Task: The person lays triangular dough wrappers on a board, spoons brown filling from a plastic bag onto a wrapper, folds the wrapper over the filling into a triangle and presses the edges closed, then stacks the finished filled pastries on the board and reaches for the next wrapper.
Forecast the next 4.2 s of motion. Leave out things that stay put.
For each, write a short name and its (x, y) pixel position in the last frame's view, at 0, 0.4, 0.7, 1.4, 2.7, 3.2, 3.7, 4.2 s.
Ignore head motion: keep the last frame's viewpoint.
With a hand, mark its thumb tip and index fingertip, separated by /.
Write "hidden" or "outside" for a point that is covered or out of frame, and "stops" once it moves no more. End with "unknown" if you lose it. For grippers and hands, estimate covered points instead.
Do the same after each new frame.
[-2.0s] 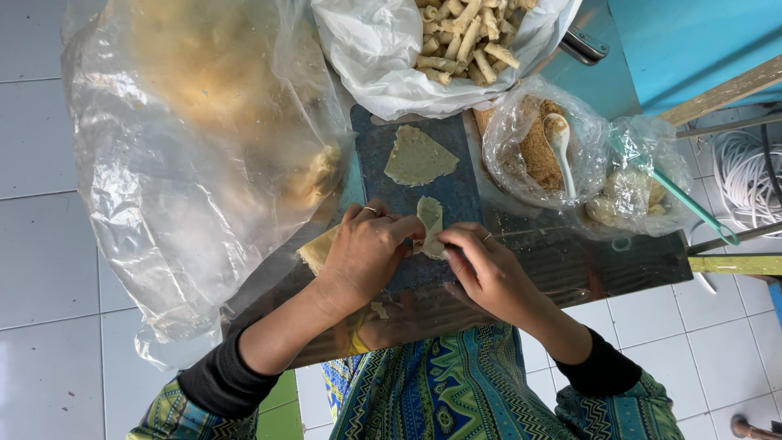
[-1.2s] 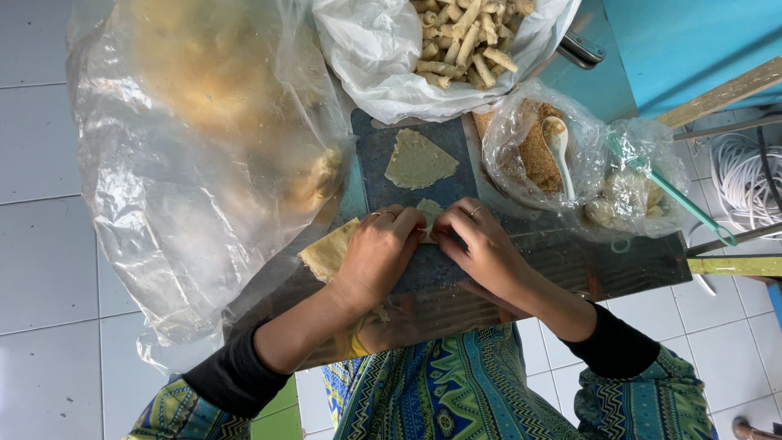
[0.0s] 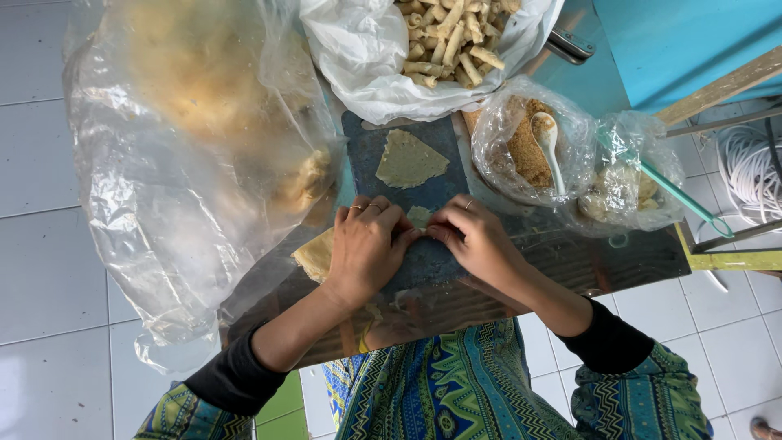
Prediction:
thin dough wrapper: (419, 222) (420, 220) (419, 226) (424, 207) hidden hidden hidden hidden
thin dough wrapper: (409, 160) (409, 160) (409, 160) (409, 160) (436, 215) stops
white soup spoon: (549, 145) (549, 145) (549, 145) (549, 145) (549, 145) (547, 141) (533, 165) (544, 161)
left hand: (414, 234)/(403, 231) (408, 230)/(404, 230) (411, 229)/(398, 223) (392, 197)/(384, 166) (409, 203)/(387, 189) (406, 213)/(407, 206) (405, 211)/(392, 188) (402, 212)/(393, 203)
right hand: (432, 232)/(436, 223) (436, 232)/(431, 220) (433, 230)/(436, 213) (444, 212)/(433, 186) (475, 202)/(467, 187) (551, 159)/(569, 152) (552, 170)/(544, 160) (572, 167)/(563, 159)

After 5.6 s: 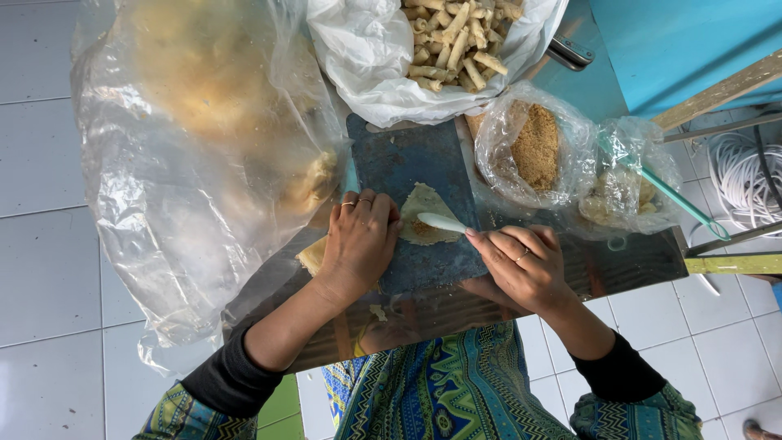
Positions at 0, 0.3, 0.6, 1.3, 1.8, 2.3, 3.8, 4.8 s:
thin dough wrapper: (429, 218) (428, 218) (431, 220) (433, 219) (427, 220) (425, 212) (416, 214) (415, 197)
white soup spoon: (445, 222) (444, 220) (447, 222) (555, 150) stops
left hand: (398, 221)/(389, 214) (405, 225)/(394, 212) (399, 229)/(399, 213) (411, 244)/(409, 216) (408, 244)/(411, 237) (410, 226)/(408, 223) (404, 230)/(401, 228) (375, 225)/(395, 174)
right hand: (461, 278)/(471, 231) (468, 264)/(474, 230) (472, 258)/(476, 230) (472, 221)/(491, 208) (453, 231)/(461, 216) (432, 253)/(432, 224) (428, 227)/(428, 218) (430, 203)/(415, 178)

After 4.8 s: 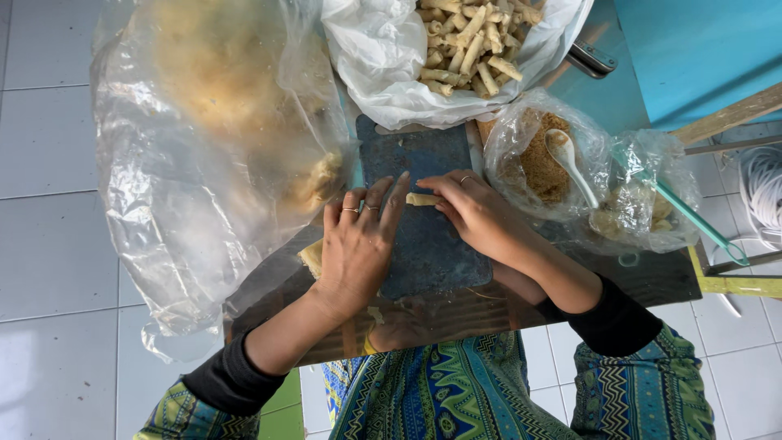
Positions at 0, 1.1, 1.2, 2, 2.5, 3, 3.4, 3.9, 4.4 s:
green long-handled plastic utensil: (682, 208) (682, 208) (682, 208) (667, 198) (668, 200) (671, 198) (674, 193) (677, 196) (684, 197)
left hand: (381, 226)/(403, 175) (383, 228)/(367, 203) (382, 228)/(366, 204) (381, 244)/(365, 200) (378, 245)/(363, 200) (369, 250)/(351, 220) (370, 249)/(351, 216) (368, 253)/(350, 220) (348, 272)/(325, 222)
right hand: (438, 206)/(424, 181) (427, 138)/(396, 133) (426, 126)/(407, 131) (687, 244)/(667, 209) (663, 242)/(643, 205) (668, 233)/(653, 203) (675, 231)/(652, 195) (672, 246)/(657, 212) (650, 249)/(641, 232)

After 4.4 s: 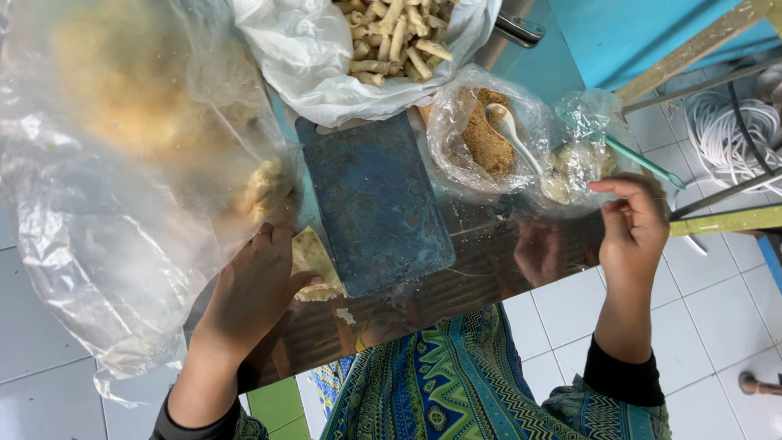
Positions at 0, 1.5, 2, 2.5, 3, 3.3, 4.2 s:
stack of triangular dough wrappers: (313, 265) (358, 223) (351, 219) (351, 211) (366, 229) stops
thin triangular dough wrapper: hidden hidden hidden hidden (377, 187) (392, 174) (362, 153)
left hand: (319, 279)/(287, 232) (346, 216)/(353, 191) (339, 206)/(356, 194) (366, 233)/(342, 185) (360, 243)/(357, 195) (360, 236)/(361, 196) (366, 241)/(358, 189)
right hand: (607, 207)/(596, 192) (400, 213)/(374, 212) (380, 255)/(366, 238) (384, 229)/(380, 220) (406, 175)/(400, 176) (423, 150)/(418, 149) (392, 183)/(371, 167)

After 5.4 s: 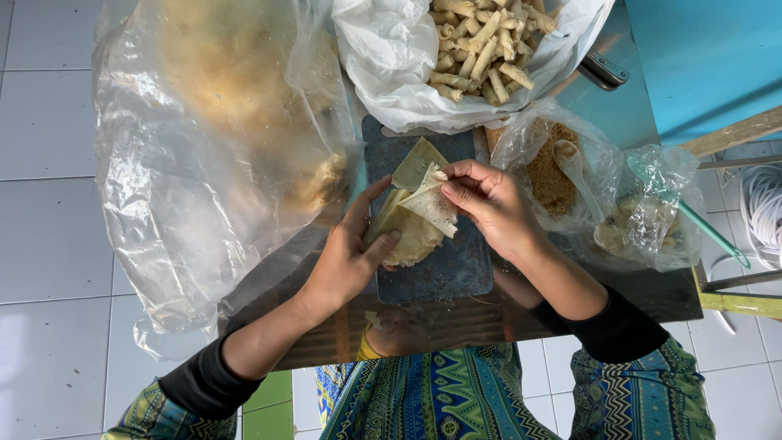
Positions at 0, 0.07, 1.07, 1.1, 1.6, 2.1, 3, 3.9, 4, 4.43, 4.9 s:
stack of triangular dough wrappers: (407, 235) (407, 236) (404, 254) (404, 254) (406, 254) (405, 253) (404, 248) (392, 228) (394, 224) (403, 212) (405, 219)
thin triangular dough wrapper: (433, 202) (434, 203) (456, 193) (457, 191) (427, 161) (431, 166) (429, 158) (428, 164) stops
left hand: (396, 236)/(386, 178) (392, 237)/(388, 182) (388, 246)/(402, 202) (388, 246)/(401, 202) (393, 247)/(402, 199) (391, 250)/(399, 195) (392, 242)/(397, 192) (375, 230)/(375, 182) (376, 228)/(373, 180) (367, 209)/(378, 172) (389, 230)/(388, 174)
right hand: (449, 190)/(442, 179) (452, 188)/(444, 177) (473, 178)/(464, 168) (474, 176)/(466, 166) (447, 194)/(427, 171) (448, 202)/(433, 177) (437, 196)/(406, 170) (449, 206)/(415, 187) (449, 209)/(419, 185) (447, 198)/(445, 192) (417, 246)/(414, 231)

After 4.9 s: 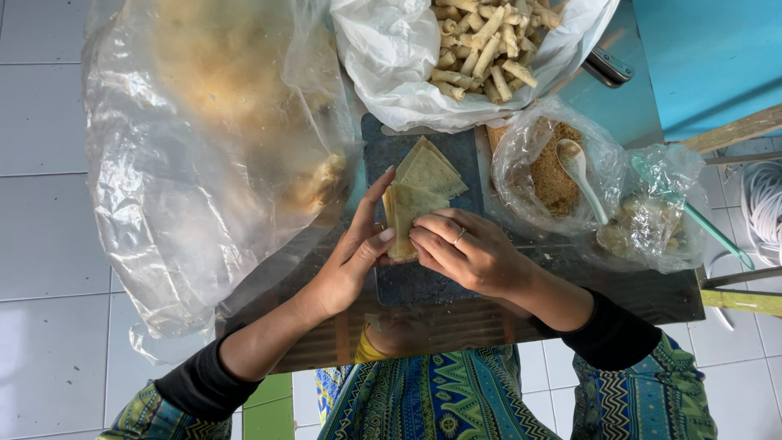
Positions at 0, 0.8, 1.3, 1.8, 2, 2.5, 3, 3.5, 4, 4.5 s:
stack of triangular dough wrappers: (404, 219) (406, 221) (414, 240) (416, 244) (417, 243) (418, 251) (422, 263) (428, 279) (415, 231) (410, 225)
thin triangular dough wrapper: hidden hidden (446, 208) (467, 192) (472, 187) (503, 152) (432, 172) (432, 177) stops
left hand: (389, 230)/(388, 172) (407, 257)/(389, 177) (388, 259)/(397, 183) (382, 255)/(407, 195) (381, 257)/(407, 196) (384, 261)/(412, 204) (395, 267)/(422, 213) (397, 283)/(432, 231) (391, 252)/(399, 179) (405, 245)/(393, 175)
right hand: (417, 246)/(414, 231) (420, 247)/(417, 238) (475, 184)/(460, 181) (501, 163)/(484, 163) (507, 160)/(489, 160) (540, 127)/(520, 119) (439, 208)/(419, 181) (437, 217)/(418, 184) (438, 231)/(439, 222) (428, 250)/(427, 240)

